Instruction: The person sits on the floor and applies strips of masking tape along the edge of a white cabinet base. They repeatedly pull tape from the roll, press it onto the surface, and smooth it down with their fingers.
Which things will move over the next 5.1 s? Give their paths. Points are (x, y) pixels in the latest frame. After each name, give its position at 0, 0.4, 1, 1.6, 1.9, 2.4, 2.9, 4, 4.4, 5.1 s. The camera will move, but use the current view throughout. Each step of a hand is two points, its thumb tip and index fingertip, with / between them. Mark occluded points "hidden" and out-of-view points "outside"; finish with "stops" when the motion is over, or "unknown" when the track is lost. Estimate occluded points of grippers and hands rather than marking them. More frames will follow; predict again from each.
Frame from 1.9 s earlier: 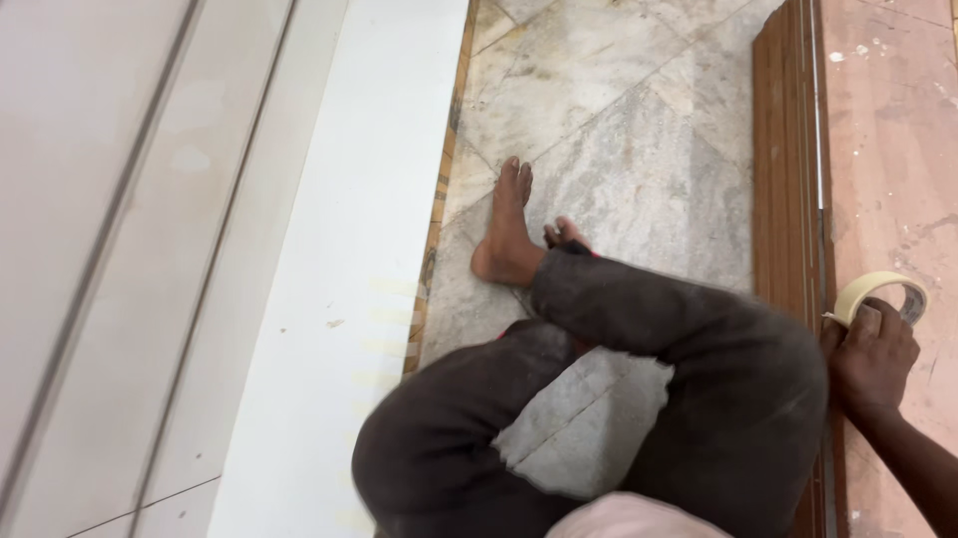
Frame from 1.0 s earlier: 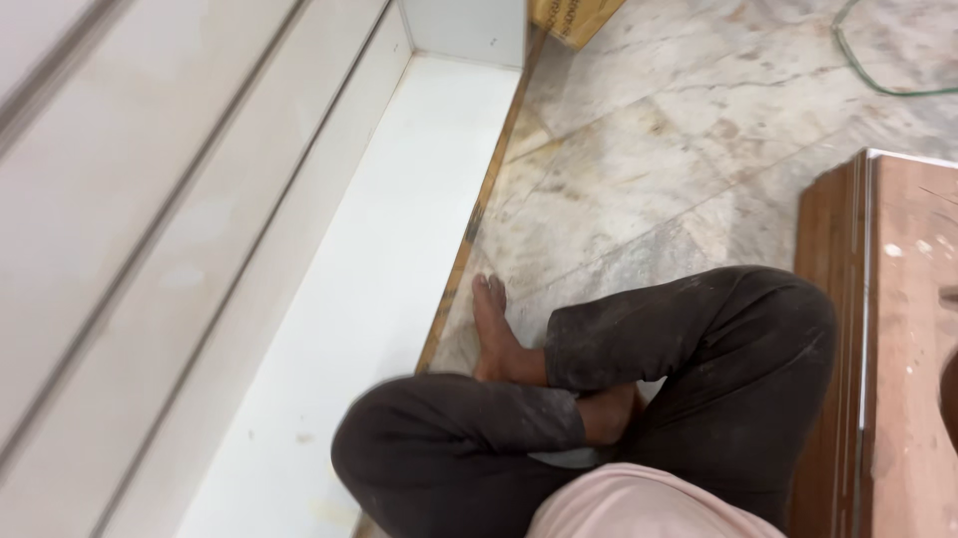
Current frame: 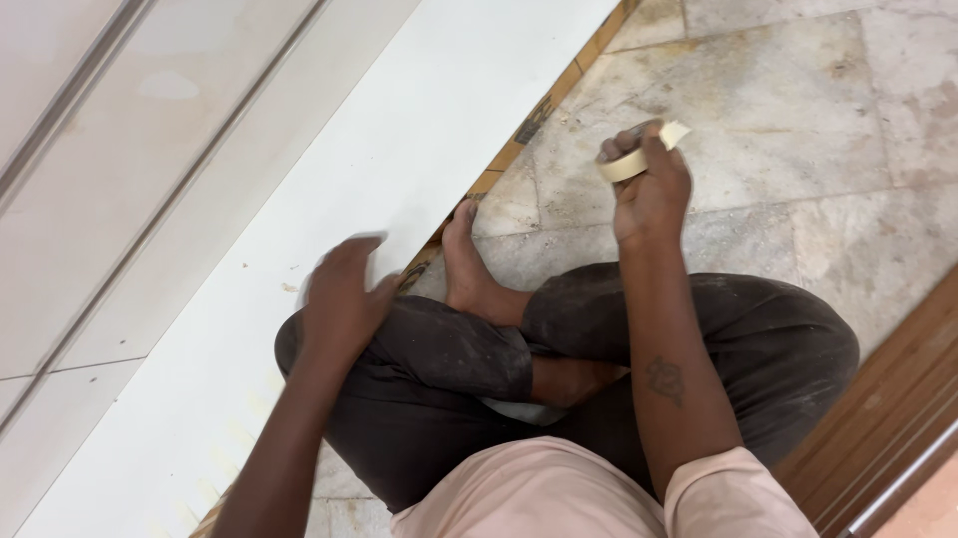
cream masking tape roll: (641, 155) (740, 144) (799, 159) (659, 151) (569, 129) (557, 106) (636, 13) (526, 179) (513, 230) (516, 221)
left hand: (396, 278)/(376, 241) (437, 222)/(437, 182) (439, 224)/(437, 183) (443, 212)/(436, 182) (458, 189)/(446, 158) (520, 128)/(503, 79) (567, 65)/(555, 32) (409, 236)/(391, 215) (435, 245)/(421, 196) (493, 182)/(470, 132)
right hand: (656, 125)/(641, 132) (785, 131)/(766, 123) (856, 151)/(835, 144) (679, 137)/(666, 129) (554, 130)/(562, 117) (554, 104)/(559, 88) outside (506, 176)/(508, 174) (504, 221)/(510, 209) (503, 212)/(514, 203)

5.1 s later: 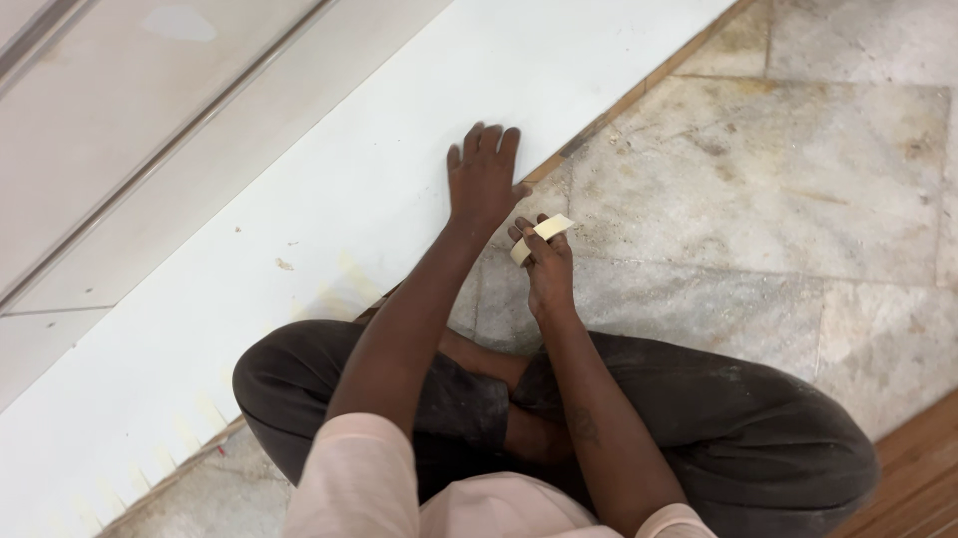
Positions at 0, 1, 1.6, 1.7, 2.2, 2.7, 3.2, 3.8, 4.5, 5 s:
cream masking tape roll: (539, 239) (480, 248) (516, 293) (515, 304) (508, 295) (538, 340) (530, 334) (533, 336) (526, 347) (509, 277)
left hand: (524, 192)/(511, 134) (430, 252)/(421, 206) (461, 279)/(462, 292) (504, 331)/(496, 307) (511, 331)/(510, 308) (537, 380)/(529, 367) (539, 369)/(526, 356) (537, 366)/(529, 353) (529, 358)/(522, 357) (510, 296)/(505, 297)
right hand: (529, 229)/(540, 217) (469, 234)/(468, 231) (541, 265)/(516, 289) (531, 283)/(505, 296) (529, 316)/(529, 320) (548, 270)/(539, 231) (525, 214)/(525, 150) (666, 33)/outside (747, 41)/(759, 47) (618, 164)/(628, 179)

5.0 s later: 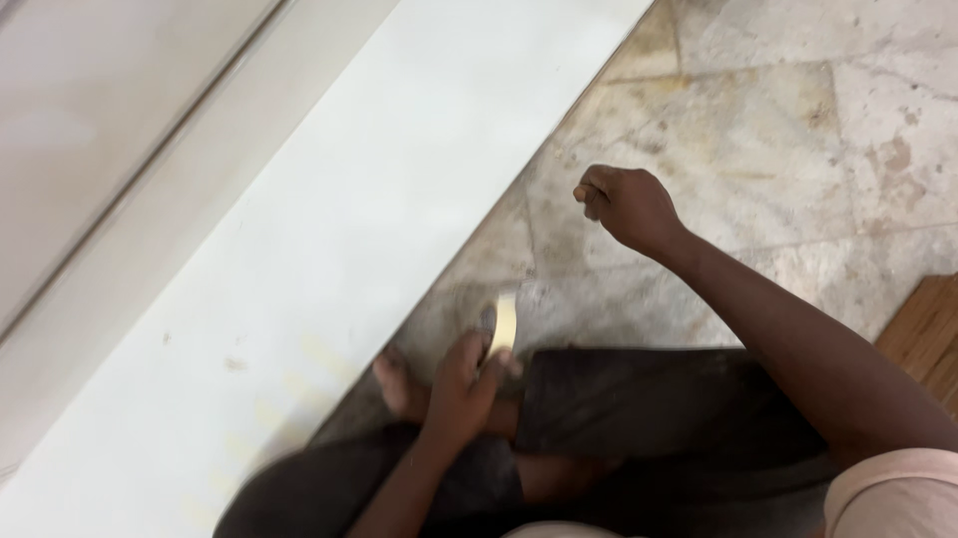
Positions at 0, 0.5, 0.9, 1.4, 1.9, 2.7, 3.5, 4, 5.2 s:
cream masking tape roll: (498, 330) (486, 334) (499, 341) (501, 345) (511, 141) (533, 59) (538, 62) (535, 53) (489, 35)
left hand: (505, 351)/(499, 352) (511, 371)/(505, 359) (513, 371)/(511, 362) (521, 359)/(500, 354) (546, 196)/(553, 143) (567, 90)/(559, 96) (574, 94)/(566, 102) (571, 92)/(561, 95) (537, 77)/(529, 58)
right hand: (578, 190)/(590, 202) (567, 274)/(559, 281) (558, 274)/(557, 261) (525, 323)/(534, 317) (573, 167)/(567, 164) (568, 118)/(563, 117) (562, 136)/(566, 124) (533, 135)/(566, 119) (549, 80)/(588, 89)

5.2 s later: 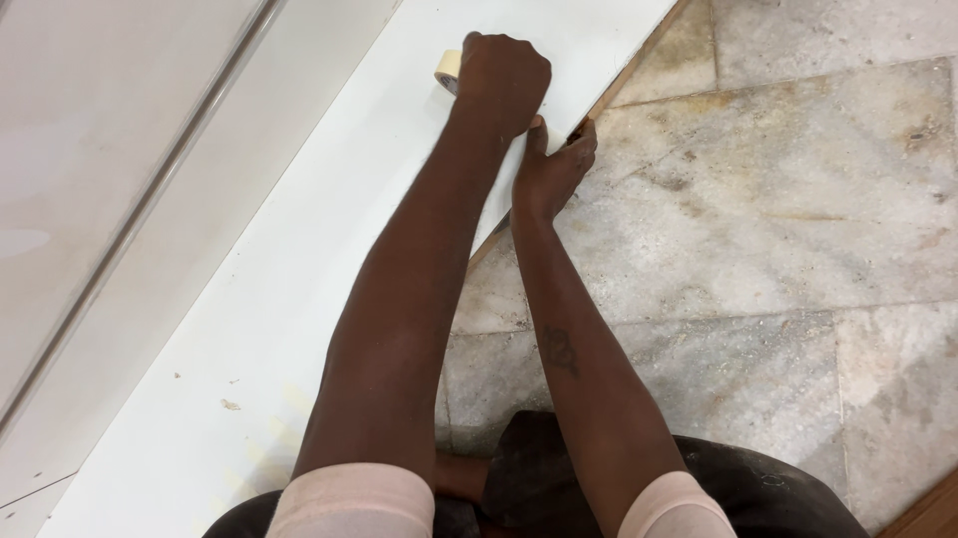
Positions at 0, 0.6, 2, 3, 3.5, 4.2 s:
cream masking tape roll: (465, 75) (456, 88) (431, 292) (456, 176) (466, 148) (457, 132)
left hand: (525, 116)/(513, 96) (520, 106)/(517, 96) (462, 299)/(435, 217) (493, 199)/(491, 203) (508, 181)/(497, 187) (491, 161)/(484, 175)
right hand: (536, 120)/(589, 123) (525, 119)/(591, 123) (481, 256)/(478, 234) (539, 205)/(535, 206) (533, 192)/(529, 196) (484, 237)/(540, 198)

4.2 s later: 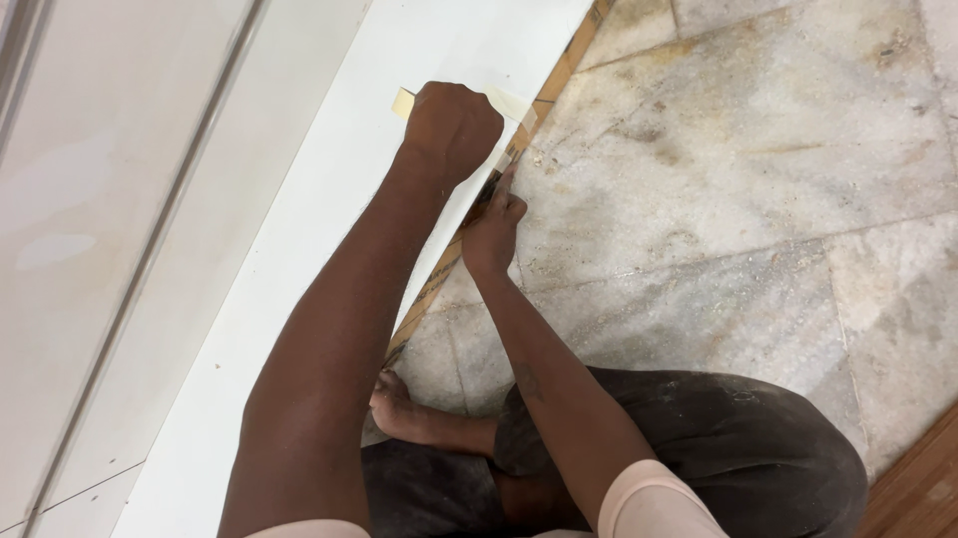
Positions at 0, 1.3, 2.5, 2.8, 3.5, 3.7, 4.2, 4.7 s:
cream masking tape roll: (424, 111) (405, 113) (380, 263) (408, 280) (395, 177) (404, 173) (401, 173) (398, 163)
left hand: (459, 133)/(454, 147) (464, 126)/(459, 114) (405, 257)/(404, 218) (438, 284)/(423, 210) (435, 202)/(429, 203) (436, 194)/(438, 202) (439, 192)/(437, 202) (440, 184)/(435, 199)
right hand: (470, 211)/(516, 166) (446, 179)/(462, 136) (437, 217)/(438, 190) (438, 252)/(436, 234) (496, 213)/(496, 209) (492, 205)/(494, 202) (487, 198)/(488, 197) (490, 219)/(517, 196)

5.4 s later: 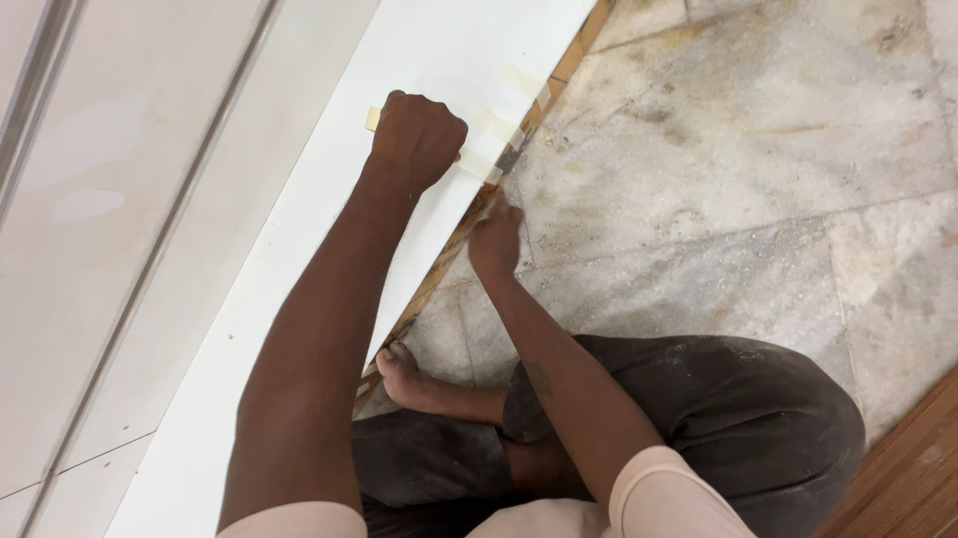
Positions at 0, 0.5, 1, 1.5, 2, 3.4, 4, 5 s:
cream masking tape roll: (397, 124) (386, 126) (393, 132) (397, 137) (394, 138) (375, 313) (401, 263) (425, 193)
left hand: (446, 153)/(432, 155) (440, 142)/(433, 131) (452, 138)/(442, 134) (452, 126)/(446, 125) (446, 135)/(441, 134) (395, 314)/(385, 272) (452, 281)/(451, 243) (467, 214)/(462, 219)
right hand: (481, 219)/(507, 182) (468, 162)/(485, 121) (455, 148)/(464, 106) (463, 151)/(466, 108) (429, 196)/(448, 152) (432, 265)/(429, 237) (477, 259)/(476, 255) (484, 213)/(482, 208)

